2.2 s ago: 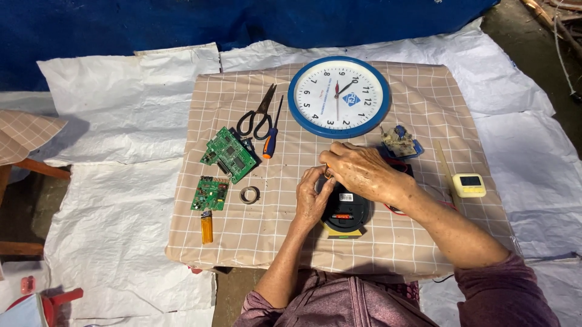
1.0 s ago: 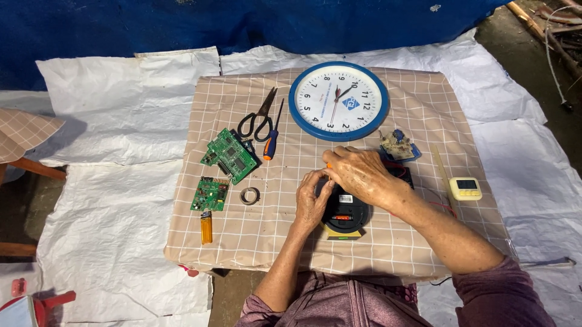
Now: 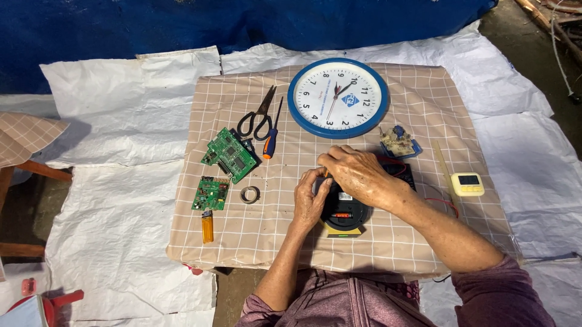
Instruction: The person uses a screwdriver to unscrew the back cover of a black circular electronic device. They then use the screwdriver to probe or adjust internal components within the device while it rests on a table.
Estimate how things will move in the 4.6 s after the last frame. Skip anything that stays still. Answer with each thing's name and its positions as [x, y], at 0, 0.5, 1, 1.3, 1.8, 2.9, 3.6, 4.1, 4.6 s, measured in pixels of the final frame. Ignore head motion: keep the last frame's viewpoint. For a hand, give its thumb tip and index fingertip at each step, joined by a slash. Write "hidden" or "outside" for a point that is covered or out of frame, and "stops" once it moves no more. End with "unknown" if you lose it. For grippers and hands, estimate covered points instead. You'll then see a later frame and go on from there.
left hand: [330, 180]/[330, 173] [330, 180]/[329, 174] [331, 181]/[330, 176] [330, 182]/[330, 178] [329, 181]/[329, 176] [329, 181]/[328, 177] [329, 182]/[330, 177] [331, 184]/[329, 174] [328, 206]/[313, 182]

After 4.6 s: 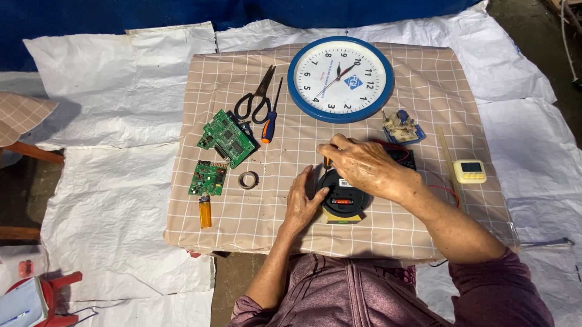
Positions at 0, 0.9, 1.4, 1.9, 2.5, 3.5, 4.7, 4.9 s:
orange and black screwdriver: [327, 161] [338, 159] stops
left hand: [328, 192]/[312, 167] [328, 185]/[330, 170] [348, 211]/[329, 174] [346, 208]/[329, 175] stops
right hand: [336, 163]/[327, 154] [339, 154]/[342, 146] [342, 155]/[338, 149] [340, 157]/[339, 149] [342, 159]/[332, 150] [345, 158]/[338, 149] [343, 158]/[338, 148] [344, 156]/[342, 141]

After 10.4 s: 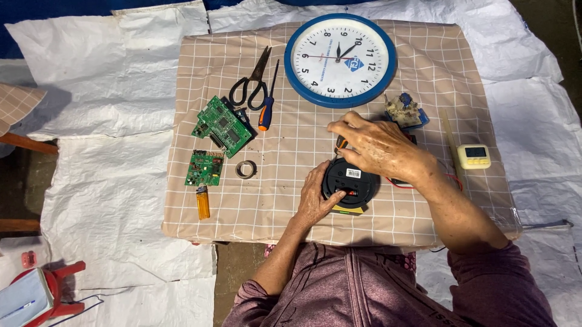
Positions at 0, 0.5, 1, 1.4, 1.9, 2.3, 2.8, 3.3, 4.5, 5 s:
left hand: [345, 194]/[329, 161] [345, 194]/[330, 162] [345, 194]/[329, 162] [346, 194]/[330, 161] [346, 194]/[330, 162] [345, 193]/[330, 162] [344, 192]/[329, 161] [344, 192]/[329, 161] [335, 182]/[325, 158] [334, 163]/[328, 152]
right hand: [343, 151]/[336, 135] [342, 149]/[338, 132] [342, 145]/[341, 127] [345, 145]/[338, 131] [344, 150]/[336, 134] [342, 142]/[342, 130] [341, 144]/[337, 126] [344, 141]/[343, 131] [359, 133]/[361, 123] [358, 131]/[359, 123]

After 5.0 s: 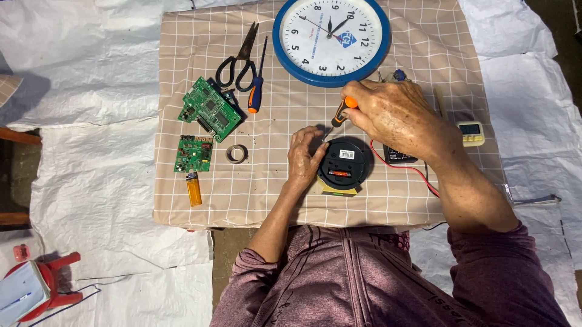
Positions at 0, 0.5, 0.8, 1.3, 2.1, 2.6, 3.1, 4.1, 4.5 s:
orange and black screwdriver: [340, 115] [341, 115] [344, 114] [355, 102] [355, 115] stops
left hand: [328, 146]/[323, 134] [327, 144]/[325, 140] [327, 144]/[325, 143] [314, 142]/[320, 136] [320, 148]/[323, 141] [322, 149]/[327, 142] stops
right hand: [353, 111]/[353, 102] [355, 110]/[356, 103] [357, 110]/[358, 101] [370, 100]/[367, 88] [375, 114]/[367, 100] [373, 115]/[367, 100] [370, 116]/[366, 103] [374, 115]/[362, 103] [373, 117]/[358, 107]

